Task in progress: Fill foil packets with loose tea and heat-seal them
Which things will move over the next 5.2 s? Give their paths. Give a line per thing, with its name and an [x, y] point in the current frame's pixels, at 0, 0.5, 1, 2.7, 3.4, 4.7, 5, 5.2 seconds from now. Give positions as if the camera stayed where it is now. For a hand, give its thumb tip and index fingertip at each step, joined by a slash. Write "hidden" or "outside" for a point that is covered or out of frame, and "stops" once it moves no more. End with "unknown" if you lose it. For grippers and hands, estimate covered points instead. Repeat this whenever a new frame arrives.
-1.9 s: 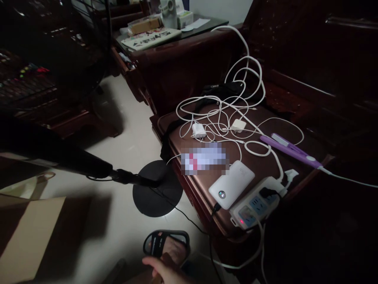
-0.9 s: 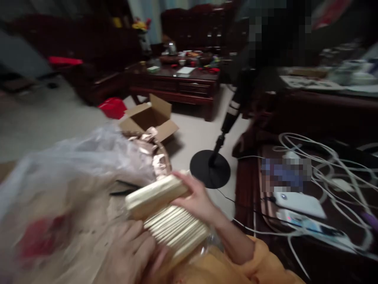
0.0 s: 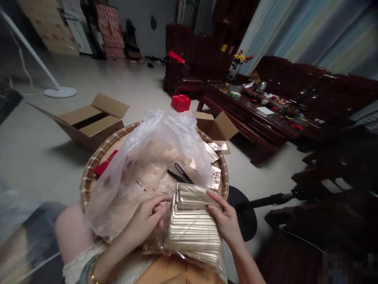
wrapped bundle of gold foil packets: [194, 225] [177, 223] [177, 226] hidden hidden hidden hidden hidden
gold foil packet with teal print: hidden hidden hidden [171, 203] [156, 206] [165, 178] [164, 182] [165, 187]
left hand: [169, 204]/[173, 201] [158, 206]/[163, 197] [162, 209]/[164, 211] [159, 195]/[153, 206] [159, 190]/[151, 206] [157, 188]/[160, 173] [160, 189]/[164, 170] [163, 193]/[165, 178]
right hand: [208, 204]/[207, 194] [192, 204]/[194, 189] [191, 210]/[194, 192] [229, 276]/[227, 281] [158, 212]/[153, 207] [163, 185]/[160, 181] unknown

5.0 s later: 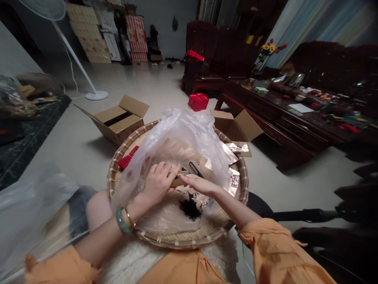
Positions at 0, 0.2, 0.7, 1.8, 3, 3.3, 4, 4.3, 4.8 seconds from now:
gold foil packet with teal print: [178, 180] [180, 186] [170, 189] [166, 193] [174, 190] [166, 188] [158, 189] [158, 190] [160, 192]
left hand: [175, 186]/[179, 169] [178, 190]/[180, 176] [169, 195]/[170, 184] [164, 198]/[165, 186] [173, 194]/[172, 184] [167, 192]/[164, 182] [161, 192]/[156, 185] [161, 193]/[156, 184] [162, 195]/[159, 185]

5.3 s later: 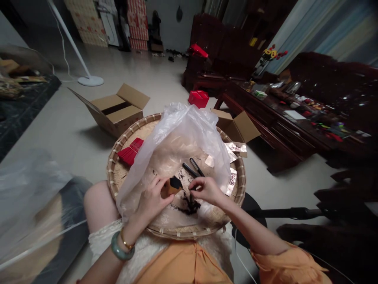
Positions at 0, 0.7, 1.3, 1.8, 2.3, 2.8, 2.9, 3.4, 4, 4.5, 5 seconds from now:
gold foil packet with teal print: [171, 187] [174, 185] [179, 185] [183, 181] [179, 192] [179, 196] [176, 195] [178, 199] [178, 196] [177, 197] [179, 193]
black handheld heat sealer: [194, 170] [194, 170] [194, 170] [194, 170] [194, 170] [193, 167] [195, 166] [189, 182] [187, 183] [189, 180] [188, 180]
left hand: [171, 192]/[171, 179] [176, 190]/[173, 178] [184, 200]/[180, 197] [184, 207]/[181, 201] [177, 192]/[176, 184] [183, 193]/[179, 192] [181, 192]/[178, 192] [182, 192]/[179, 190] [182, 183]/[180, 179] [184, 192]/[181, 186] [182, 178]/[180, 176]
right hand: [191, 193]/[187, 192] [179, 186]/[175, 182] [188, 168]/[191, 174] [194, 167]/[195, 174] [184, 184]/[187, 189] [195, 176]/[197, 162] [194, 177]/[193, 165] [189, 189]/[183, 182] [188, 191]/[182, 182] [189, 190]/[185, 180] [190, 188]/[185, 182]

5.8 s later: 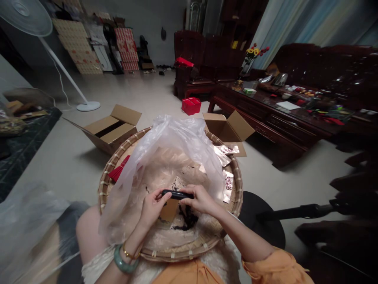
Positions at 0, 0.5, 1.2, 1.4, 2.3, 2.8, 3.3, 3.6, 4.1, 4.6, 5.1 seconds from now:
gold foil packet with teal print: [169, 210] [165, 208] [170, 219] [174, 226] [220, 163] [212, 167] [212, 167] [214, 169] [216, 168] hidden hidden
black handheld heat sealer: [178, 195] [184, 183] [186, 186] stops
large translucent plastic bag: [165, 168] [165, 168] [165, 168] [165, 168] [161, 163] [164, 134] stops
bunch of rose-gold foil packets: [226, 152] [226, 152] [226, 152] [226, 152] [226, 152] [214, 154] [207, 155] [205, 156] [211, 160] [227, 122] [222, 133]
bunch of rose-gold foil packets: hidden hidden hidden hidden hidden [210, 134] [210, 134] [210, 134] [210, 134] [210, 134] [208, 142]
rose-gold foil packet with red lettering: [228, 186] [228, 186] [228, 186] [228, 186] [228, 186] [228, 186] [228, 186] [228, 186] [228, 186] [228, 186] [211, 190]
left hand: [171, 193]/[170, 191] [171, 195]/[167, 185] [174, 198]/[175, 204] [177, 200]/[181, 204] [212, 170]/[207, 167] [203, 160]/[200, 150] [207, 172]/[201, 149] [208, 172]/[200, 150] [206, 166]/[212, 144] [220, 121]/[219, 109] [205, 155]/[202, 137]
right hand: [180, 203]/[176, 196] [184, 193]/[181, 183] [174, 199]/[177, 205] [181, 202]/[181, 209] [226, 175]/[227, 163] [212, 165]/[212, 142] [206, 162]/[209, 145] [208, 164]/[208, 147] [216, 160]/[217, 145] [236, 112]/[239, 110] [218, 197]/[201, 180]

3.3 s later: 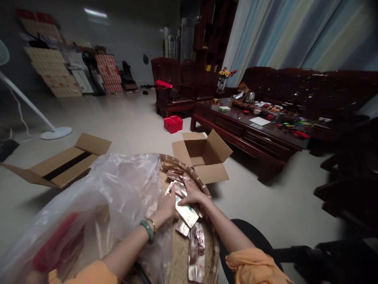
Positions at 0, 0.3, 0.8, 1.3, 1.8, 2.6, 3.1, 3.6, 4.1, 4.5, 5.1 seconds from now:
black handheld heat sealer: [142, 274] [142, 274] [142, 274] [142, 274] [142, 274] [142, 274] [142, 274] [142, 274] [142, 274] outside [182, 231]
large translucent plastic bag: [97, 217] [97, 217] [97, 217] [97, 217] [97, 217] [97, 217] [97, 217] [97, 217] [97, 217] [87, 278] [146, 238]
bunch of rose-gold foil packets: [181, 194] [180, 194] [186, 200] [202, 150] [198, 161] [198, 161] [198, 161] [198, 161] hidden hidden hidden
bunch of rose-gold foil packets: [175, 175] [175, 175] [175, 175] [175, 175] [177, 182] [182, 188] [184, 193] [198, 140] [190, 166] hidden hidden
rose-gold foil packet with red lettering: [197, 251] [197, 251] [197, 251] [197, 251] [180, 261] [180, 228] [179, 222] hidden hidden hidden hidden
left hand: [180, 221]/[173, 187] [181, 221]/[172, 188] [177, 215]/[182, 184] [190, 153]/[189, 139] [178, 195]/[177, 169] [177, 197]/[174, 187] unknown
right hand: [179, 207]/[184, 179] [181, 209]/[183, 182] [187, 207]/[191, 181] [206, 144]/[210, 139] [192, 266]/[169, 240] [195, 239]/[183, 209] [188, 221]/[184, 207] [206, 148]/[210, 130] [197, 175]/[196, 172] outside [183, 248]/[183, 224]

